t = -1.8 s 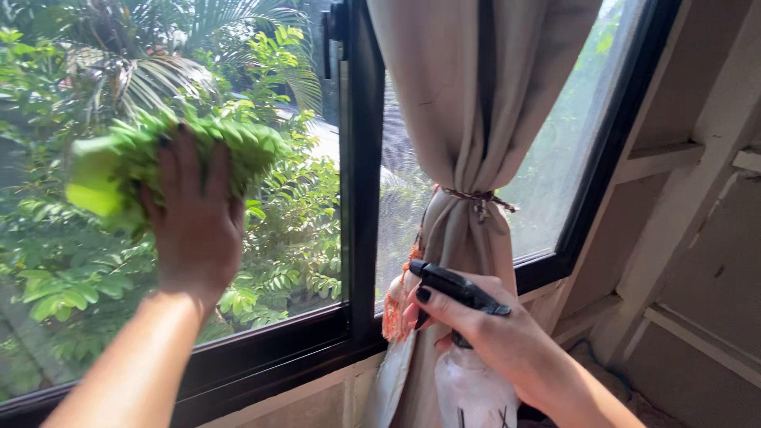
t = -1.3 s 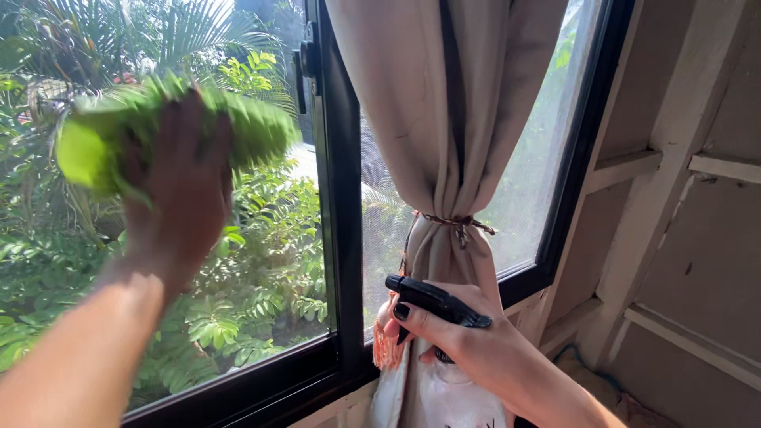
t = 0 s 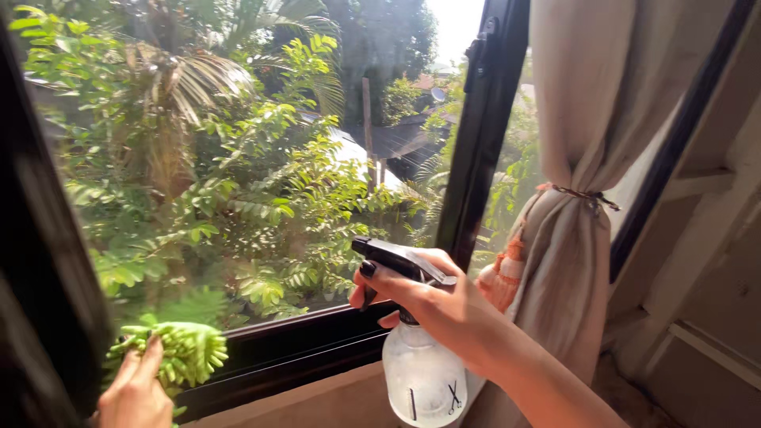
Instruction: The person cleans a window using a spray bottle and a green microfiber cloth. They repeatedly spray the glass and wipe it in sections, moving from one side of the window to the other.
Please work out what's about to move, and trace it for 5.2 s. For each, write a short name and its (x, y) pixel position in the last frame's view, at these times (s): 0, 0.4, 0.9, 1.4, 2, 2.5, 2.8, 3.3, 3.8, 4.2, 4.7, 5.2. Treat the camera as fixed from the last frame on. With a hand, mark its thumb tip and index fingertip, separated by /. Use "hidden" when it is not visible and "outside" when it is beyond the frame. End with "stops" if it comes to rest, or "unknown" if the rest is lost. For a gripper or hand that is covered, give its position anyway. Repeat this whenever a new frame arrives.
green microfiber cloth: (170, 351) (145, 364) (150, 351) (174, 275) outside outside (66, 192) (66, 306) outside (116, 388) outside (19, 358)
clear spray bottle with black trigger: (419, 345) (297, 324) (322, 302) (357, 300) (349, 292) (341, 291) (324, 300) (320, 312) (317, 303) (333, 309) (312, 311) (337, 335)
left hand: (154, 367)/(148, 328) (109, 390)/(91, 343) (153, 344)/(142, 338) (208, 291)/(170, 260) (16, 110)/outside outside (105, 253)/(67, 193) (125, 331)/(81, 286) (72, 137)/(14, 46) (153, 407)/(131, 371) (82, 238)/outside (90, 382)/(56, 336)
right hand: (370, 272)/(361, 289) (234, 267)/(236, 277) (251, 252)/(252, 255) (306, 264)/(297, 250) (296, 255)/(285, 253) (286, 253)/(277, 270) (266, 261)/(256, 253) (258, 280)/(258, 264) (254, 268)/(244, 282) (270, 272)/(266, 267) (246, 276)/(242, 291) (278, 298)/(271, 309)

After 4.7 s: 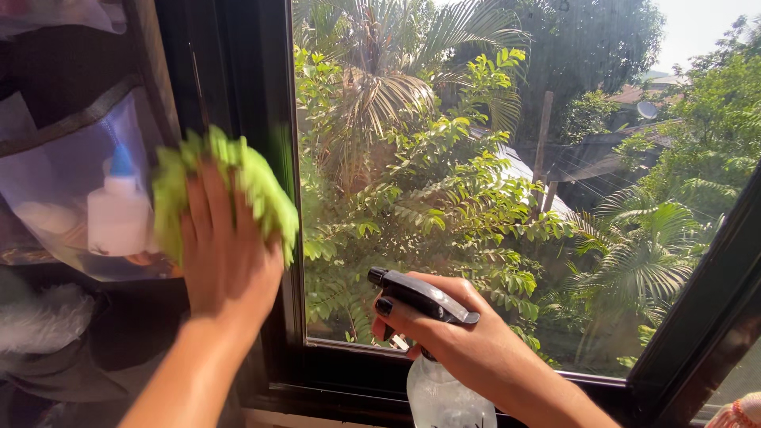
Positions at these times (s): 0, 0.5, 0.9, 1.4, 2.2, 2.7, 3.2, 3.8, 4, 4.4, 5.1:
green microfiber cloth: (226, 196) (218, 314) (293, 403) (390, 425) outside outside outside (278, 347) (378, 373) (303, 332) (436, 387)
clear spray bottle with black trigger: (444, 365) (466, 400) outside outside outside outside outside outside outside outside outside
left hand: (269, 231)/(226, 170) (254, 348)/(241, 303) outside/(338, 392) outside/(406, 404) outside/(388, 424) outside/(331, 426) outside (329, 364)/(292, 333) (395, 420)/(409, 370) (331, 365)/(325, 315) (439, 419)/(472, 388)
right hand: (385, 308)/(378, 318) (411, 336)/(400, 343) (466, 397)/(467, 386) outside outside outside outside outside outside outside outside

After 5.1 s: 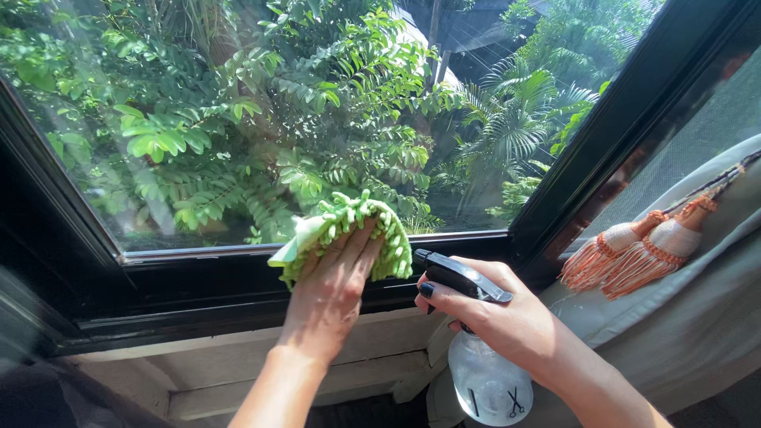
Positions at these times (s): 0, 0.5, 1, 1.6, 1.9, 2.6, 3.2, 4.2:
green microfiber cloth: (345, 240) (153, 285) (375, 267) (426, 218) (505, 193) (661, 192) outside outside
clear spray bottle with black trigger: (482, 345) (493, 353) (514, 357) outside outside outside outside outside
left hand: (350, 269)/(381, 235) (185, 312)/(190, 267) (391, 291)/(401, 253) (399, 166)/(426, 169) (495, 60)/(538, 94) (735, 3)/(700, 41) outside outside
right hand: (430, 293)/(420, 289) (444, 302)/(431, 295) (463, 297)/(451, 296) outside outside unknown

